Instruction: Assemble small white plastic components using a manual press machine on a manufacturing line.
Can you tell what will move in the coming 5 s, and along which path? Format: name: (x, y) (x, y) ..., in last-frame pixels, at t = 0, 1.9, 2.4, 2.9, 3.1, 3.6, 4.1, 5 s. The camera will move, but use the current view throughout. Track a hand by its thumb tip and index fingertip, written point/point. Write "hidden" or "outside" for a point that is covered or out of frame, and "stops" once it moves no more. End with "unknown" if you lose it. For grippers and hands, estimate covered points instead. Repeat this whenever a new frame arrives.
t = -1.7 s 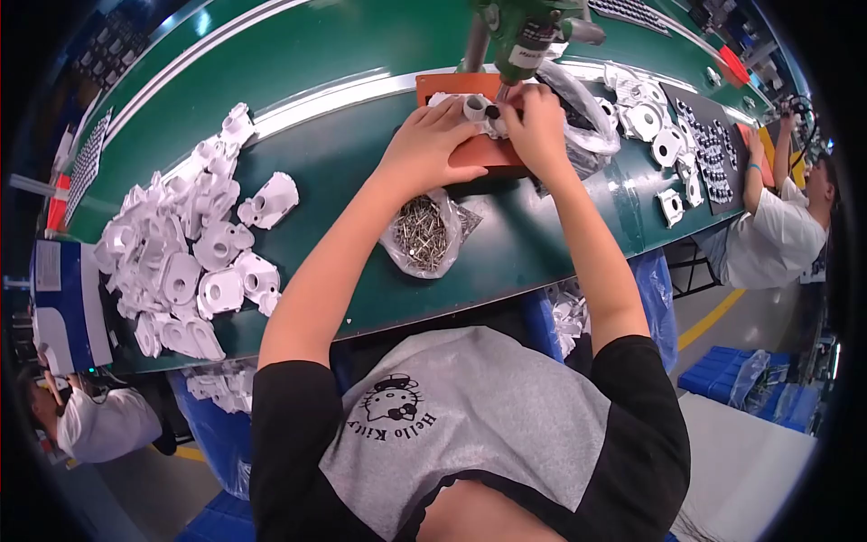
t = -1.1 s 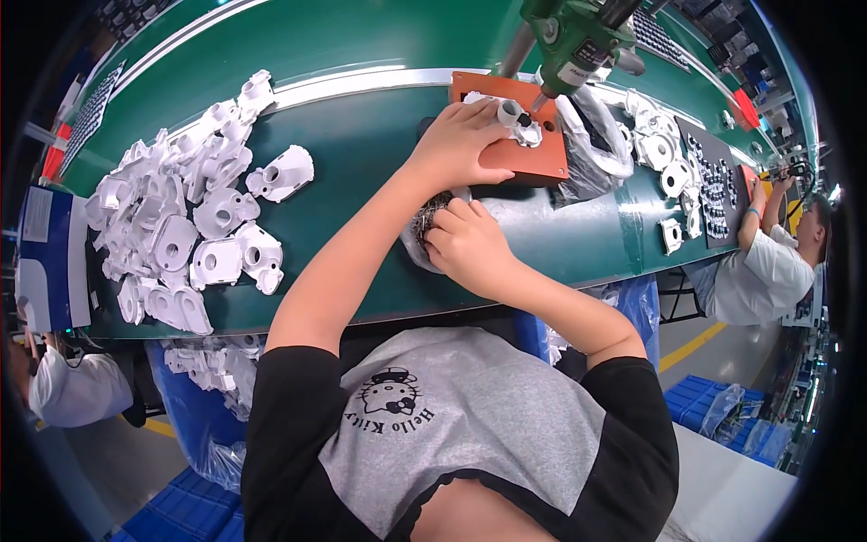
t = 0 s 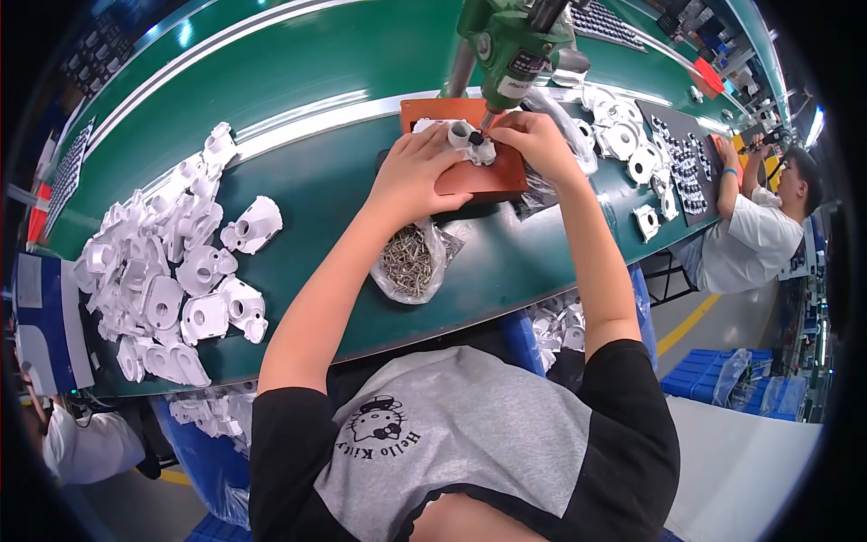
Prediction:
white plastic housing assembly: (459, 138) (488, 132) (458, 107) (322, 25) stops
white plastic housing base: (253, 225) (253, 225) (253, 225) (253, 225) (255, 218) (272, 209) (359, 314) (360, 301)
white plastic housing cover: hidden hidden (598, 72) (605, 90) (608, 96) (642, 100) (393, 289) (379, 292)
press lever with red knob: hidden (632, 37) outside stops
left hand: (461, 195)/(462, 153) (464, 196)/(453, 134) (425, 142)/(412, 126) (338, 111)/(322, 97) (268, 228)/(251, 195) (244, 185)/(260, 182) (410, 250)/(442, 244) (374, 226)/(422, 253)
right hand: (495, 132)/(495, 135) (756, 70)/(739, 48) (588, 63)/(599, 57) (588, 103)/(601, 83) (595, 100)/(619, 89) (663, 115)/(660, 112) (438, 338)/(454, 290) (415, 335)/(379, 285)

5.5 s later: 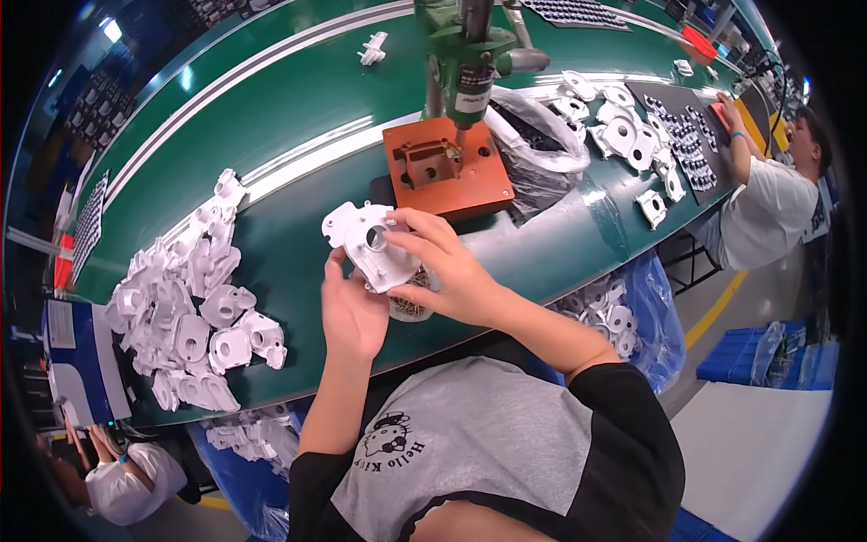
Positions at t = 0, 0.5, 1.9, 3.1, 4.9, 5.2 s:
white plastic housing base: (363, 241) (448, 166) (426, 169) (427, 164) (444, 158) (456, 161)
white plastic housing cover: (381, 248) (442, 159) (432, 160) (432, 157) (440, 154) (449, 159)
press lever with red knob: (516, 20) (516, 20) hidden hidden (615, 38) (502, 6)
left hand: (331, 259)/(351, 234) (429, 184)/(433, 180) (423, 170)/(420, 154) (429, 174)/(428, 159) (433, 181)/(427, 146) (424, 174)/(422, 142)
right hand: (396, 297)/(382, 242) (553, 139)/(554, 128) (452, 181)/(461, 167) (468, 143)/(476, 140) (736, 72)/(700, 37) outside

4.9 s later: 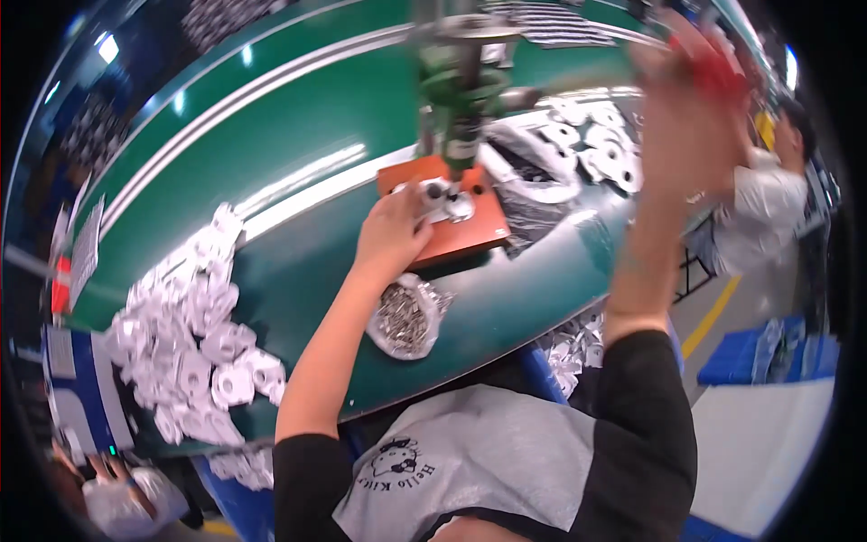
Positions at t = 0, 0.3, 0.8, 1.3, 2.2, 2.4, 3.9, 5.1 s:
white plastic housing base: (439, 199) (449, 204) (333, 150) (349, 121) (349, 121) (349, 121) (349, 121) hidden
white plastic housing cover: (435, 195) (444, 202) (331, 148) (346, 118) (346, 118) (346, 118) (346, 118) hidden
white plastic housing base: (267, 374) (267, 374) (267, 374) (261, 377) (340, 244) (386, 309) (441, 201) (425, 208)
white plastic housing cover: (642, 231) (642, 231) (647, 231) (633, 223) (578, 236) (408, 306) (435, 196) (424, 203)
press lever with red knob: (607, 73) (491, 39) outside outside outside outside outside hidden
left hand: (428, 219)/(422, 185) (419, 214)/(417, 181) (355, 164)/(318, 140) (279, 379)/(257, 366) (320, 225)/(345, 226) (368, 288)/(391, 290) (434, 221)/(424, 214) (422, 218)/(430, 206)
right hand: (728, 101)/(693, 65) (500, 7)/(496, 4) (610, 214)/(632, 206) (625, 226)/(645, 216) (568, 259)/(595, 219) (419, 346)/(424, 261) (530, 151)/(535, 147) (407, 325)/(403, 317)

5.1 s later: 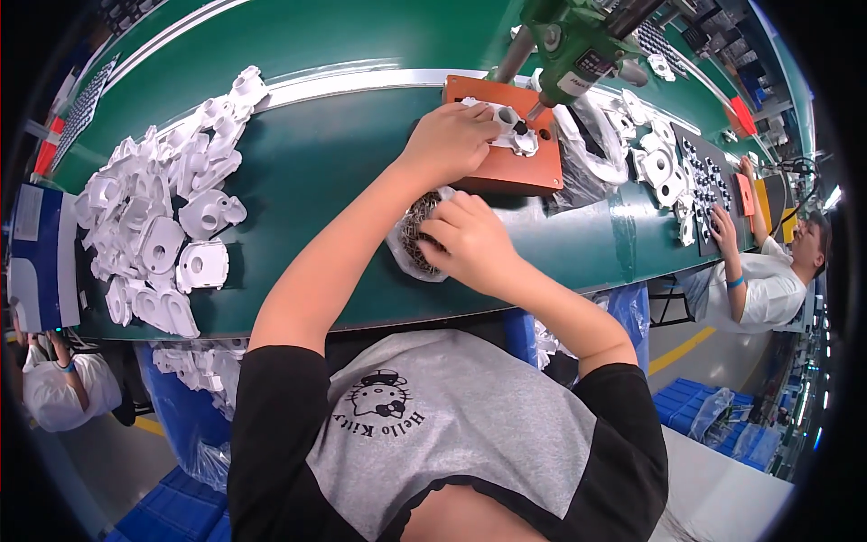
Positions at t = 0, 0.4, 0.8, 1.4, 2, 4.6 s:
white plastic housing base: (501, 126) (505, 126) (502, 125) (504, 126) (503, 128) (459, 127)
white plastic housing cover: (503, 121) (506, 121) (504, 121) (504, 121) (504, 122) (454, 121)
left hand: (482, 139)/(491, 131) (482, 138)/(492, 132) (482, 140)/(490, 131) (483, 140)/(490, 135) (483, 141)/(492, 132) (492, 131)/(501, 101)
right hand: (429, 243)/(430, 232) (415, 239)/(411, 229) (496, 170)/(489, 167) (538, 121)/(538, 116) (530, 120)/(534, 116) (731, 18)/(720, 1)

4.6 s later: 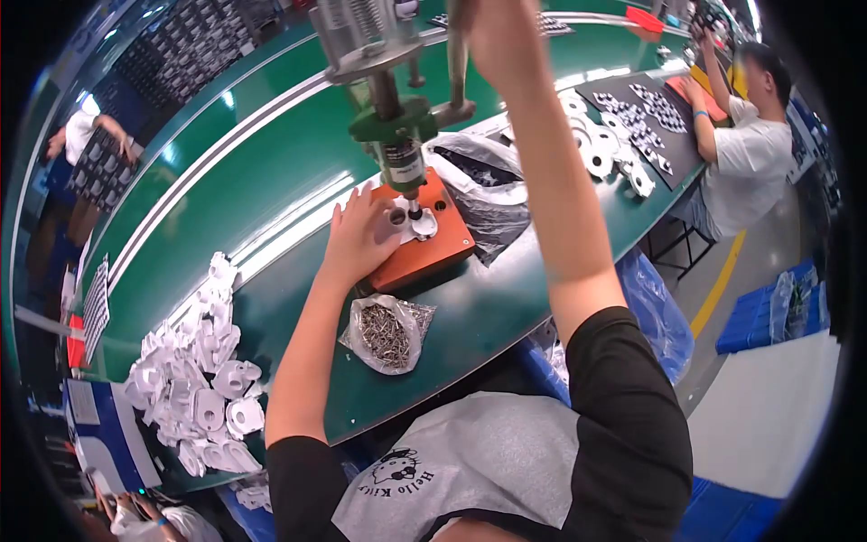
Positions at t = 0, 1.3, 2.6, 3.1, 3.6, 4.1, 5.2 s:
white plastic housing base: (404, 220) (358, 112) (358, 112) hidden hidden hidden hidden
white plastic housing cover: (397, 217) (358, 112) (358, 112) hidden hidden hidden hidden
white plastic housing base: (234, 378) (254, 347) (382, 266) (408, 219) stops
white plastic housing cover: hidden (532, 171) (386, 256) (403, 213) stops
press lever with red knob: (458, 54) (447, 71) (447, 71) (447, 71) (447, 71) hidden hidden
small black plastic piece: hidden hidden hidden hidden (450, 180) (424, 216) (425, 211)
left hand: (402, 228)/(395, 201) (242, 353)/(236, 342) (378, 285)/(370, 283) (414, 234)/(410, 228) (417, 240)/(412, 229) (412, 244)/(411, 227) (397, 233)/(395, 210)
right hand: outside (542, 190)/(541, 167) (467, 213)/(464, 198) (512, 169)/(515, 164) (457, 184)/(452, 175) (433, 228)/(429, 217) (392, 341)/(379, 335)

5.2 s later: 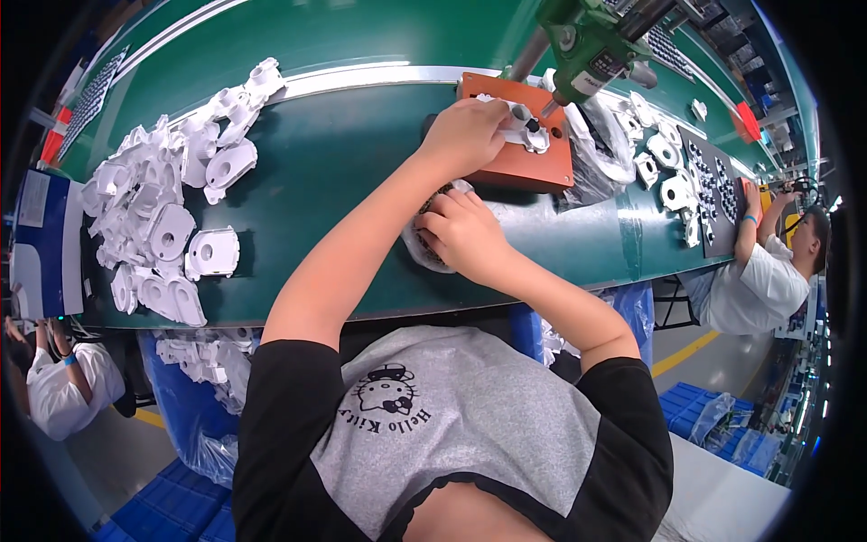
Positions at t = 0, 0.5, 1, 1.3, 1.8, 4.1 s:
white plastic housing base: (518, 123) (515, 124) (514, 123) (516, 126) (516, 125) (480, 115)
white plastic housing cover: (519, 117) (517, 117) (517, 117) (518, 119) (517, 118) (475, 108)
small black plastic piece: (532, 125) (532, 125) (532, 125) (532, 125) (532, 125) (508, 106)
left hand: (496, 129)/(506, 107) (505, 138)/(510, 118) (502, 140)/(508, 115) (502, 140)/(507, 108) (502, 139)/(509, 106) (477, 121)/(484, 89)
right hand: (432, 233)/(423, 220) (545, 142)/(539, 134) (545, 121)/(546, 119) (546, 128)/(547, 126) (546, 130)/(546, 126) (656, 97)/(655, 85)

